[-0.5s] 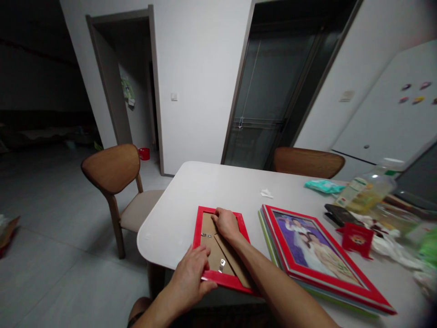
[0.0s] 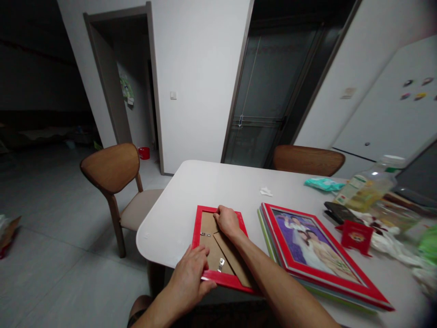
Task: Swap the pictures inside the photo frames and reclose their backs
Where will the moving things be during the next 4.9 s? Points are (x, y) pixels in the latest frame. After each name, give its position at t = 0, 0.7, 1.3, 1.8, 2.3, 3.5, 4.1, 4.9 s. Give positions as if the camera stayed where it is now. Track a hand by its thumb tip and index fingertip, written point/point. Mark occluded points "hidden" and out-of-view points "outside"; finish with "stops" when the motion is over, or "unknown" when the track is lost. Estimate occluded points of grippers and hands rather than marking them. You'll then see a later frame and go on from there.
red picture frame: (222, 249) (224, 234) (279, 226) (325, 245) (256, 215) (243, 194) (243, 194) (226, 199)
brown backing board with stand: (221, 247) (225, 234) hidden hidden hidden hidden hidden hidden
photo of couple in red dress and dark suit: hidden hidden (279, 224) (323, 242) (257, 213) (243, 194) (243, 194) (226, 197)
red frame with purple wedding photo: (316, 247) (316, 247) (316, 247) (316, 247) (256, 241) (243, 192) stops
light blue picture frame: (307, 279) hidden hidden hidden (254, 246) hidden hidden hidden
green picture frame: (307, 286) (307, 286) (307, 286) (307, 286) (257, 250) (237, 234) stops
left hand: (214, 288)/(211, 272) (227, 273)/(228, 260) (261, 237)/(238, 212) (303, 278)/(293, 244) (225, 238)/(225, 210) (254, 215)/(228, 169) (216, 176)/(227, 207) (229, 218)/(226, 225)
right hand: (217, 213)/(217, 214) (250, 220)/(247, 214) (302, 226)/(298, 214) (344, 245)/(334, 233) (274, 217)/(269, 213) (245, 210)/(257, 169) (262, 180)/(257, 208) (235, 224)/(230, 210)

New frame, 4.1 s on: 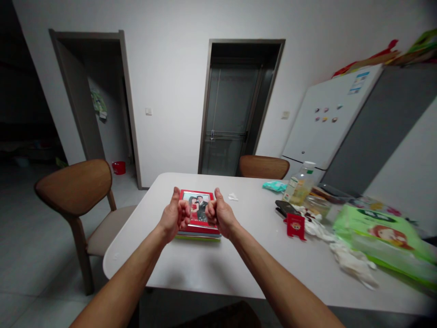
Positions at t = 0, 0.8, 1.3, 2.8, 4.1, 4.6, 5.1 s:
red picture frame: (198, 210) (194, 208) (192, 213) (197, 269) (199, 254) stops
brown backing board with stand: hidden hidden hidden (194, 267) (196, 253) (194, 255) (191, 252)
left hand: (177, 188)/(188, 214) (197, 225)/(196, 233) (196, 225)/(196, 224) (206, 315)/(213, 295) (175, 261)/(176, 245) stops
right hand: (216, 188)/(214, 212) (204, 231)/(200, 218) (204, 244)/(200, 228) (218, 255)/(214, 243) (181, 244)/(182, 247) (195, 230)/(194, 229) (204, 280)/(194, 276)

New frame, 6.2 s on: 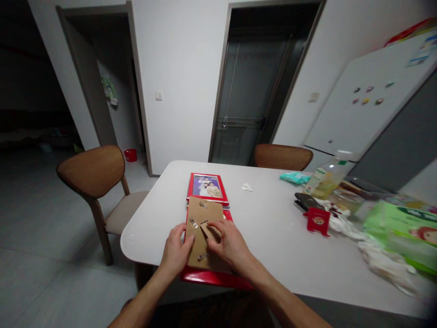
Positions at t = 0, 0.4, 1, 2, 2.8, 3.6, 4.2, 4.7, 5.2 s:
red picture frame: (215, 260) (214, 243) (220, 244) (220, 243) (220, 247) stops
brown backing board with stand: (206, 235) (164, 234) (154, 236) stops
photo of couple in red dress and dark suit: hidden (213, 242) (220, 242) (187, 227) (193, 231) (222, 241) (220, 237) (203, 223) (222, 240)
left hand: (194, 235)/(193, 230) (153, 228)/(152, 231) (180, 246)/(180, 228) (185, 235)/(185, 220) (180, 242)/(178, 234) (205, 267)/(208, 244) (215, 276)/(219, 241) (198, 229)/(201, 221) (202, 254)/(199, 234)
right hand: (210, 238)/(206, 225) (234, 236)/(233, 224) (238, 236)/(237, 217) (236, 231)/(238, 217) unknown

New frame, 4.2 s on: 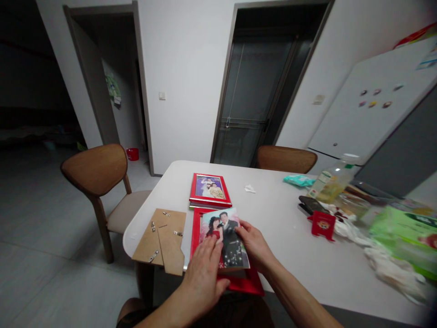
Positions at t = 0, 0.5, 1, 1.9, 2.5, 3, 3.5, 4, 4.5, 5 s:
brown backing board with stand: (162, 237) (162, 237) (162, 237) (162, 237) (162, 237) (164, 239) (167, 231) (221, 243) (220, 245) (225, 248)
photo of couple in red dress and dark suit: (224, 239) (207, 224) (226, 243) (222, 243) (220, 244) (224, 245) (224, 245) hidden hidden hidden
left hand: (219, 279)/(222, 243) (203, 231)/(205, 222) (205, 256)/(202, 235) (215, 272)/(209, 244) (228, 288)/(220, 252) (161, 268)/(163, 240) (166, 258)/(166, 234) (219, 278)/(219, 249) (227, 298)/(217, 252) (226, 297)/(217, 252)
right hand: (233, 228)/(228, 218) (224, 227)/(220, 227) (239, 233)/(232, 219) (233, 227)/(232, 226) (226, 237)/(230, 233) (186, 251)/(185, 240) (178, 255)/(175, 232) (243, 270)/(230, 251) (235, 260)/(229, 247) (238, 240)/(234, 242)

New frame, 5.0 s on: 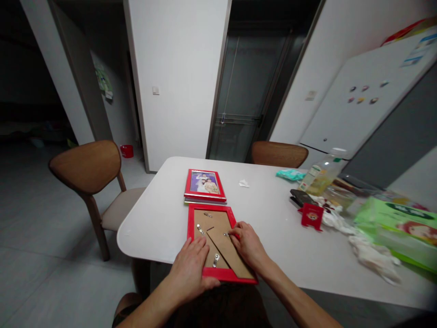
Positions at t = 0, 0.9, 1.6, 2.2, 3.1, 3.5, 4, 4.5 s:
red picture frame: (217, 241) (218, 233) (222, 232) (216, 231) (213, 237) (212, 236) (216, 237) (216, 228)
brown backing board with stand: (216, 241) (218, 231) (223, 230) (217, 231) (212, 236) (211, 235) (219, 235) hidden
left hand: (219, 287)/(211, 245) (212, 271)/(208, 244) (208, 269)/(205, 247) (209, 271)/(207, 265) (208, 277)/(205, 267) (205, 276)/(205, 270) (211, 275)/(223, 261) (207, 246)/(188, 220)
right hand: (232, 233)/(227, 234) (218, 254)/(213, 251) (222, 262)/(213, 254) (199, 232)/(200, 236) (206, 211)/(205, 214) (206, 208)/(208, 207) (239, 211)/(235, 210) (234, 226)/(235, 215)

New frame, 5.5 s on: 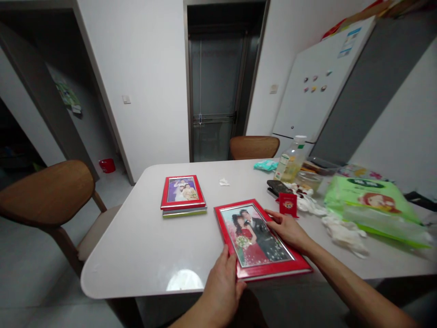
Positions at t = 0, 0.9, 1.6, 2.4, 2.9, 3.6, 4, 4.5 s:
red picture frame: (257, 237) (253, 224) stops
photo of couple in red dress and dark suit: (255, 235) (253, 223) stops
red frame with purple wedding photo: (182, 190) (182, 191) (166, 212) (196, 256) (194, 255) stops
left hand: (242, 286)/(242, 250) (186, 209)/(189, 200) (152, 226)/(153, 216) (181, 316)/(168, 255) (176, 312)/(172, 257) (176, 315)/(175, 260) (177, 314)/(178, 263) (175, 315)/(179, 264)
right hand: (265, 221)/(262, 210) (213, 205)/(211, 199) unknown

